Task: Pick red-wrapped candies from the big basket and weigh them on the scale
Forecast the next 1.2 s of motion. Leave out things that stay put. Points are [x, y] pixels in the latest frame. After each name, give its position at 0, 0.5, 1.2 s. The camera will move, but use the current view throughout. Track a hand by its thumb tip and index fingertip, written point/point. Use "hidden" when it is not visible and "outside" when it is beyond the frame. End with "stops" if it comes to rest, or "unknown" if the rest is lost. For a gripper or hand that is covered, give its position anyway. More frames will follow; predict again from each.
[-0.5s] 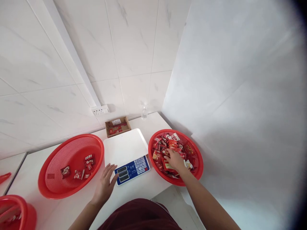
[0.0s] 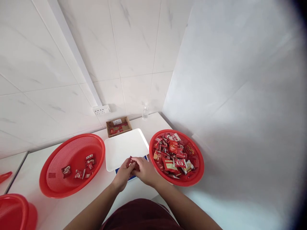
red square candy with white print: [132, 164] [120, 147] [120, 147]
left hand: [137, 160]/[137, 159] [123, 159]/[123, 159] [118, 170]/[120, 170]
right hand: [134, 170]/[131, 159] [169, 155]/[167, 149] [171, 155]/[168, 148]

